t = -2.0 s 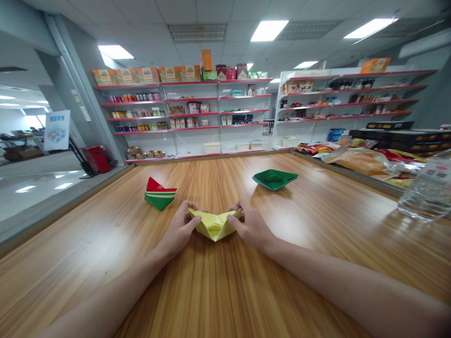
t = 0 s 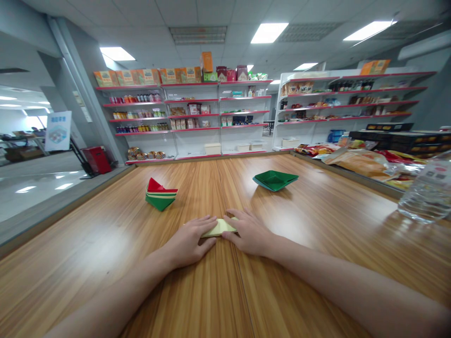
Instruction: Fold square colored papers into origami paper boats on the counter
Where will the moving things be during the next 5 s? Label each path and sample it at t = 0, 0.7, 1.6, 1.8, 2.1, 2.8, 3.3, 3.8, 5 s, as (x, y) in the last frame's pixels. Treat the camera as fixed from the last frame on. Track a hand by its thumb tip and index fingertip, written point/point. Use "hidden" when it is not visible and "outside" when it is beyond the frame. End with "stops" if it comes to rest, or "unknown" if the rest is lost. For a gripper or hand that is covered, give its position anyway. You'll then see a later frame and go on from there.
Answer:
yellow paper boat: (219, 227) (217, 228) (222, 242) (223, 238) (223, 226) (221, 222) (219, 219) (208, 224) (212, 227)
stack of green and blue paper boats: (276, 180) (276, 180) (276, 180) (276, 180) (276, 180) (281, 181) (275, 185) (232, 220) (235, 225)
left hand: (215, 240)/(225, 223) (213, 231)/(212, 237) (221, 225)/(216, 249) (219, 225)/(216, 246) (210, 213)/(214, 229) (212, 214)/(210, 209) (210, 219)/(214, 224) (204, 214)/(203, 208) (209, 214)/(219, 221)
right hand: (225, 231)/(222, 219) (227, 227)/(224, 231) (225, 218)/(238, 236) (230, 213)/(236, 226) (262, 190)/(261, 180) (266, 191)/(274, 179) (271, 190)/(268, 192) (235, 211)/(243, 221) (233, 223)/(229, 213)

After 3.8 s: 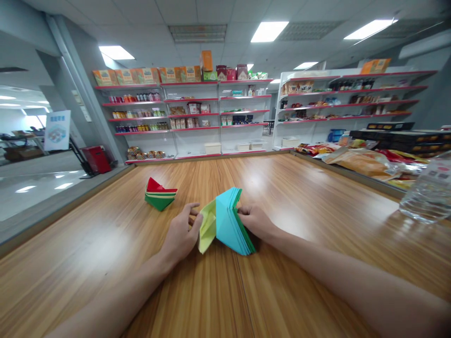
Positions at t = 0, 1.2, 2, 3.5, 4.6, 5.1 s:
yellow paper boat: (208, 225) (211, 228) (206, 227) (209, 232) (205, 239) (209, 248)
stack of green and blue paper boats: (232, 222) (235, 227) (237, 231) (237, 230) (234, 235) (232, 253)
left hand: (203, 215)/(202, 209) (209, 215)/(219, 222) (201, 215)/(213, 217) (208, 220)/(215, 228) (206, 214)/(211, 206) (211, 214)/(215, 206)
right hand: (235, 211)/(243, 222) (234, 225)/(229, 214) (232, 228)/(227, 217) (233, 228)/(228, 214) (226, 239)/(221, 220) (219, 253)/(212, 228)

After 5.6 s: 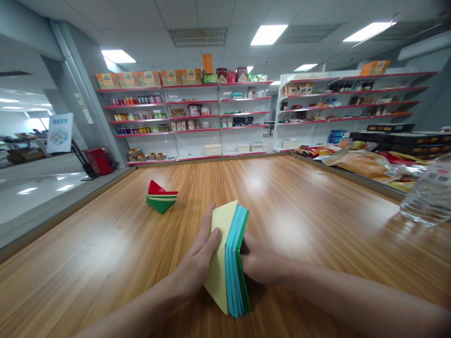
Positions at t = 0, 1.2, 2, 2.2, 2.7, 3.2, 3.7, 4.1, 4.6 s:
stack of green and blue paper boats: (237, 260) (280, 184) (286, 184) stops
stack of green, yellow and red paper boats: (162, 200) (162, 200) (166, 201) (163, 197) (161, 200) (231, 207) (220, 241) (217, 247) (202, 225)
red paper boat: (159, 190) (159, 190) (156, 188) (166, 191) (167, 196) (235, 212) (235, 241) (237, 244) (234, 228)
right hand: (217, 263)/(209, 242) (271, 195)/(278, 185) (252, 211)/(244, 207) (251, 211)/(243, 208) (250, 214)/(243, 213) (230, 215)/(228, 220) (222, 231)/(222, 243) (223, 232)/(224, 245) (232, 214)/(235, 229)

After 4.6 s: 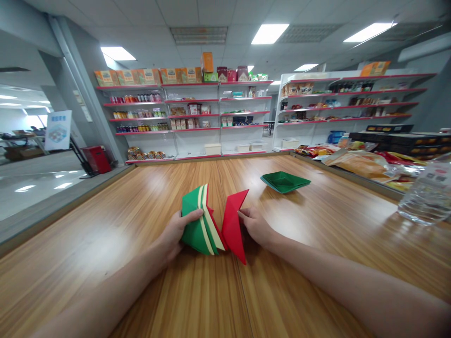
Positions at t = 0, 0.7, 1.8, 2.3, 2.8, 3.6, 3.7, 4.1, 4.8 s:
stack of green, yellow and red paper boats: (201, 222) (158, 202) (140, 211) stops
red paper boat: (233, 225) (228, 235) (218, 240) (212, 252) (210, 263) (206, 268) (209, 269) (217, 266) (221, 273)
left hand: (203, 211)/(204, 207) (162, 195)/(143, 184) (213, 220)/(217, 229) (212, 222)/(215, 232) (211, 229)/(202, 246) (209, 232)/(199, 249) (210, 233)/(199, 251) (215, 228)/(206, 249) (221, 231)/(227, 221)
right hand: (231, 212)/(234, 226) (226, 223)/(233, 235) (228, 224)/(222, 219) (225, 234)/(220, 222) (223, 241)/(226, 242) (225, 244)/(226, 246) (226, 243)/(227, 245) (227, 235)/(230, 239) (228, 223)/(229, 228)

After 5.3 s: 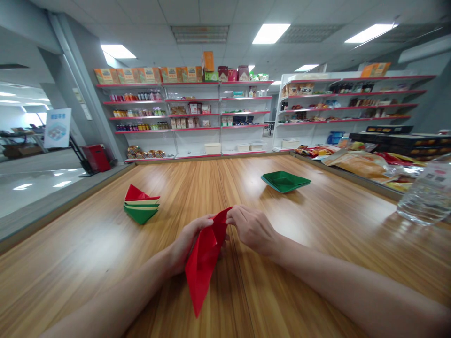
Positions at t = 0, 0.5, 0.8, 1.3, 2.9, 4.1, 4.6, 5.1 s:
red paper boat: (205, 255) (200, 251) (197, 255) (199, 258) (210, 243) (220, 239) (207, 232) (211, 244)
left hand: (213, 222)/(225, 221) (207, 220)/(223, 231) (209, 221)/(224, 237) (213, 229)/(228, 229) unknown
right hand: (229, 219)/(230, 223) (226, 228)/(228, 229) (224, 232)/(229, 232) (231, 222)/(233, 230) (214, 238)/(224, 201) (226, 228)/(223, 215) (225, 233)/(220, 231) (224, 250)/(212, 236)

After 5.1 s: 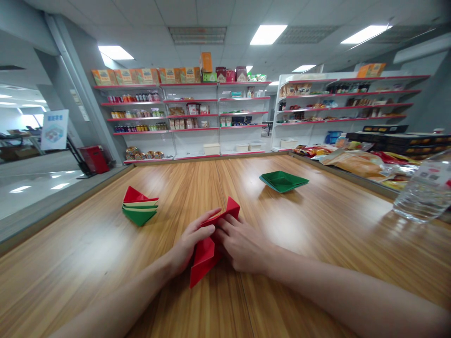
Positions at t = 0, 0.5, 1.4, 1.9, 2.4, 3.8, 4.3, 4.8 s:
red paper boat: (209, 244) (210, 239) (207, 235) (199, 222) (211, 219) (214, 226) (207, 247) (214, 219)
left hand: (215, 227)/(221, 211) (210, 222)/(215, 220) (204, 218)/(211, 222) (182, 211)/(184, 210) (192, 213)/(199, 211) (206, 229)/(210, 218) unknown
right hand: (222, 250)/(210, 236) (223, 242)/(218, 239) (223, 244)/(223, 242) (230, 223)/(226, 226) (232, 216)/(230, 203) (230, 220)/(228, 201) (215, 248)/(211, 211) (225, 216)/(224, 199)

